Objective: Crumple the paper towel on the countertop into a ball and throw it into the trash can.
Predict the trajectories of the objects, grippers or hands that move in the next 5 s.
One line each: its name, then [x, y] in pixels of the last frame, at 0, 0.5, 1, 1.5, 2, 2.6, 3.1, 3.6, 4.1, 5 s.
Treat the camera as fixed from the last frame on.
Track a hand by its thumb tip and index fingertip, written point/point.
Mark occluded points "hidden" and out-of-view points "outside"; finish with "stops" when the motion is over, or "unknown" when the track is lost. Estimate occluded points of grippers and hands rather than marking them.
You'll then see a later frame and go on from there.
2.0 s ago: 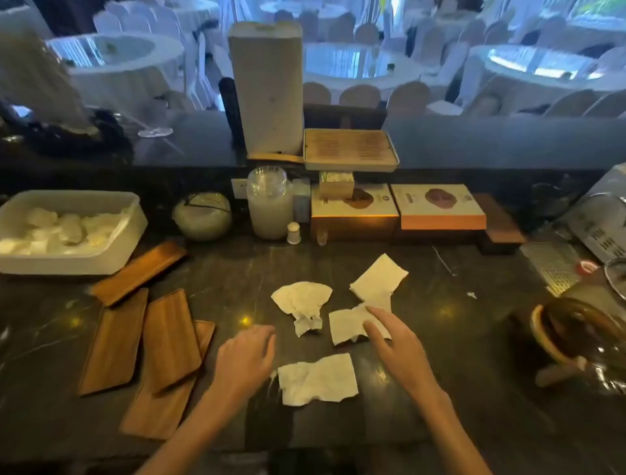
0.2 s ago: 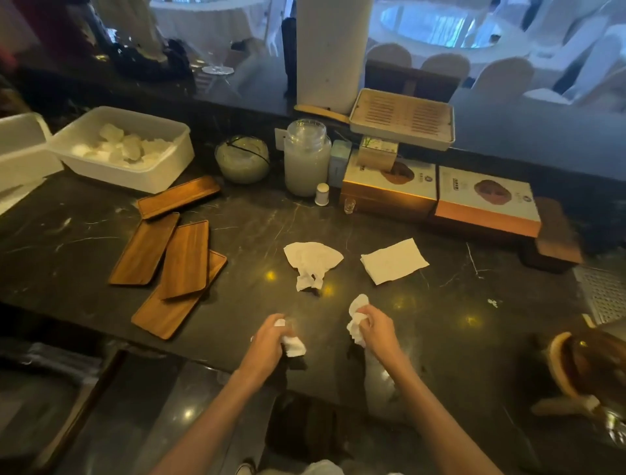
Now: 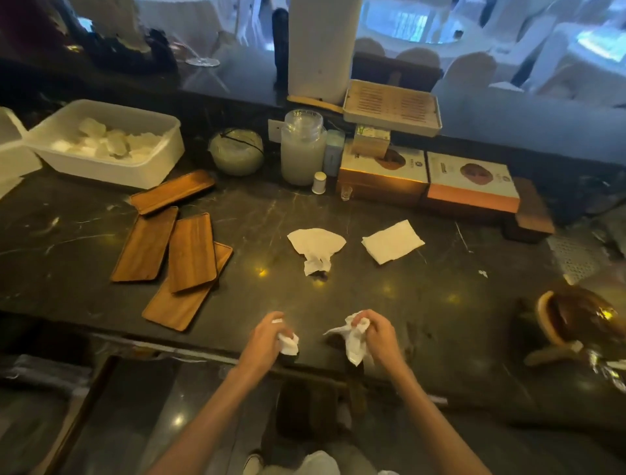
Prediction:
white paper towel: [288, 342] [267, 414] [291, 463] [294, 419] [299, 420] hidden hidden hidden hidden hidden
white paper towel: [352, 339] [349, 437] outside [325, 439] [310, 419] hidden hidden hidden hidden hidden
white paper towel: [317, 248] [317, 248] [317, 248] [317, 248] [317, 248] [317, 248] [317, 248] [317, 248] [317, 248] [319, 264]
left hand: [279, 336]/[294, 335] [256, 420]/[270, 395] [283, 464]/[289, 451] [288, 423]/[290, 419] [295, 426]/[302, 406] [301, 434]/[301, 422] [312, 423]/[307, 394] [290, 306]/[289, 289] [309, 241]/[308, 238] [317, 258]/[312, 254]
right hand: [369, 329]/[353, 326] [360, 436]/[355, 413] outside/[352, 460] [329, 442]/[331, 434] [307, 437]/[318, 417] [320, 461]/[337, 427] [379, 470]/[400, 414] [358, 332]/[376, 298] [403, 262]/[414, 249] [394, 242]/[397, 227]

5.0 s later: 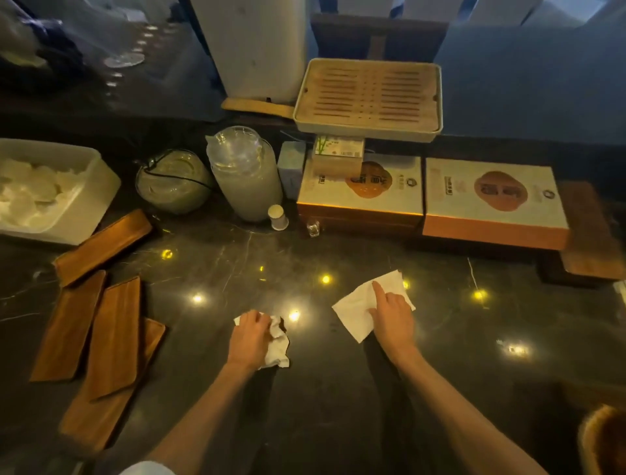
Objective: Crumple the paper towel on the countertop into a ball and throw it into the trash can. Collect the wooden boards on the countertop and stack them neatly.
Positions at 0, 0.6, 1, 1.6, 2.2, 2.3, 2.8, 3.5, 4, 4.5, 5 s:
white paper towel: [273, 342] [266, 373] [236, 472] outside outside outside outside hidden hidden hidden hidden
white paper towel: [370, 305] [364, 367] [315, 450] outside outside outside outside hidden hidden hidden hidden
left hand: [269, 334]/[265, 325] [248, 361]/[261, 350] outside/[232, 458] outside outside outside outside outside outside outside outside
right hand: [372, 307]/[379, 283] [375, 359]/[359, 358] [317, 453]/[309, 454] outside outside outside outside outside outside outside outside

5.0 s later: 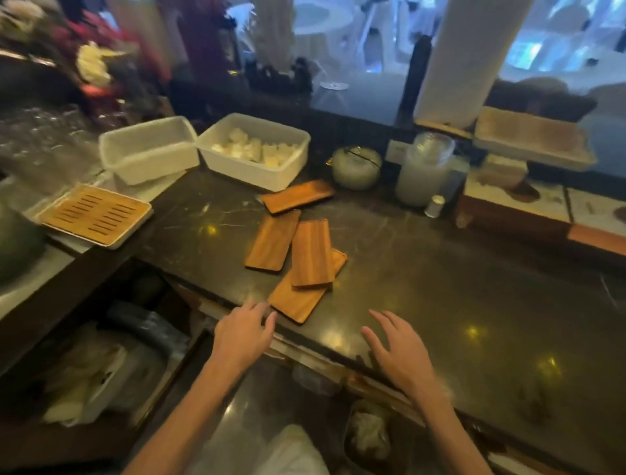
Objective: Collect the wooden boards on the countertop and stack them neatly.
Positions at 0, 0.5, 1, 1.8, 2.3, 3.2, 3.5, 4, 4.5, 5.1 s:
rectangular wooden board: [296, 196] [296, 196] [295, 196] [355, 219] [448, 316] [452, 330] [452, 330] [452, 330] [452, 330] hidden
rectangular wooden board: [312, 253] [312, 253] [312, 253] [312, 253] [312, 253] [312, 253] [314, 251] [329, 246] [477, 296] [455, 331]
left hand: [276, 313]/[273, 308] [250, 212]/[249, 213] [266, 195]/[264, 202] [320, 219]/[322, 210] [405, 303]/[410, 296] [344, 254]/[342, 253] [303, 253]/[295, 249] [313, 256]/[301, 239] [439, 294]/[423, 292] [406, 315]/[404, 307]
right hand: [365, 329]/[372, 311] [313, 221]/[322, 220] [316, 182]/[333, 181] [394, 228]/[392, 225] [494, 348]/[499, 333] [444, 296]/[454, 290] [338, 246]/[344, 244] [345, 253]/[343, 251] [478, 313]/[484, 315] [503, 354]/[496, 353]

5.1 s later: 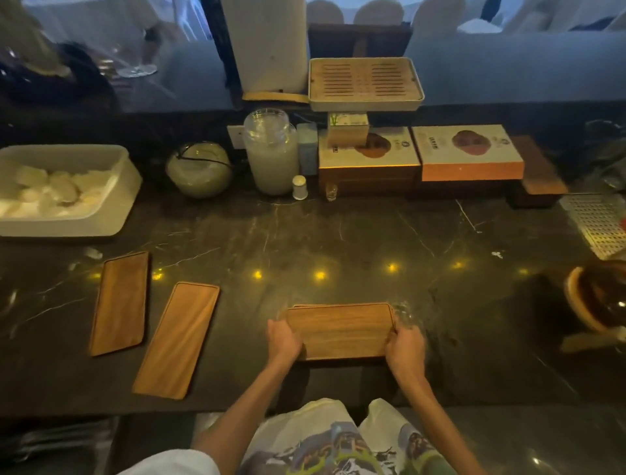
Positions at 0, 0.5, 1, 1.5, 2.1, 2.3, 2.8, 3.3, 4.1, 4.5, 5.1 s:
rectangular wooden board: [341, 331] [344, 329] [339, 329] [327, 331] [327, 331] [327, 331] hidden hidden hidden hidden hidden
rectangular wooden board: [177, 340] [177, 340] [177, 340] [176, 334] [217, 319] [304, 308] [343, 327] [344, 329] [344, 336] stops
rectangular wooden board: [120, 303] [120, 303] [120, 303] [120, 303] [120, 303] [120, 303] [120, 303] [120, 303] [118, 305] [131, 307] [310, 308]
left hand: [293, 332]/[292, 321] [297, 323]/[294, 317] [300, 323]/[301, 316] [149, 373]/[130, 369] [165, 359]/[157, 345] [250, 319]/[242, 301] [301, 323]/[294, 302] [297, 324]/[291, 309] [105, 354]/[104, 364] [104, 355]/[102, 357] [259, 314]/[253, 298]
right hand: [392, 331]/[386, 331] [393, 332]/[391, 332] [389, 332]/[386, 335] [240, 297]/[241, 287] [255, 279]/[253, 273] [352, 296]/[355, 287] [399, 333]/[396, 321] [401, 335]/[398, 324] [119, 262]/[125, 245] [134, 261]/[141, 258] [363, 306]/[365, 302]

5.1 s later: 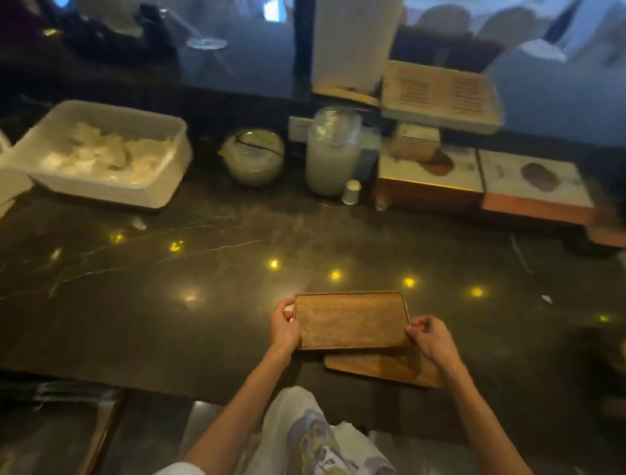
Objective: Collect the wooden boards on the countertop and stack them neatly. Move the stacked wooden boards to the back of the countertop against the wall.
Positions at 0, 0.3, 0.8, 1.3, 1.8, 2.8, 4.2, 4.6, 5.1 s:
rectangular wooden board: [351, 320] [381, 342] [383, 348] [382, 348] [382, 347] [392, 346] [422, 367] [473, 398] [531, 436]
left hand: [301, 319]/[296, 301] [337, 328]/[329, 310] [337, 336]/[334, 321] [338, 336]/[331, 318] [323, 323]/[304, 315] [338, 357]/[344, 331] [395, 342]/[379, 335] [453, 362]/[433, 355] [554, 446]/[513, 420]
right hand: [408, 330]/[411, 327] [438, 360]/[442, 357] [445, 368]/[445, 363] [440, 366]/[445, 362] [454, 359]/[457, 360] [437, 374]/[447, 351] [487, 411]/[464, 383] [502, 374]/[474, 372] [563, 443]/[527, 418]

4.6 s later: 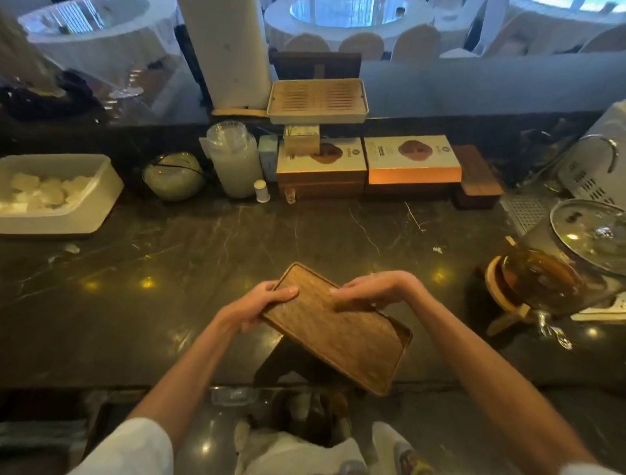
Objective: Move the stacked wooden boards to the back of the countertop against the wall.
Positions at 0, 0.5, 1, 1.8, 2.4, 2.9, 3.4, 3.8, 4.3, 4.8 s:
rectangular wooden board: [335, 327] [372, 343] [491, 297] [560, 109] [491, 156] [476, 167] stops
left hand: [299, 293]/[300, 298] [355, 331]/[353, 331] [484, 284]/[465, 282] [550, 86]/[539, 85] [502, 144]/[471, 148] [491, 160]/[463, 158] [493, 189]/[473, 170] [478, 198]/[460, 180] [474, 196]/[462, 179] [474, 167]/[476, 176]
right hand: [330, 291]/[331, 304] [373, 332]/[370, 330] [539, 276]/[512, 264] [594, 94]/[577, 93] [507, 149]/[505, 146] [492, 159]/[490, 153] [490, 160]/[488, 157] [488, 160]/[486, 155] [484, 157]/[485, 151] [504, 170]/[487, 181]

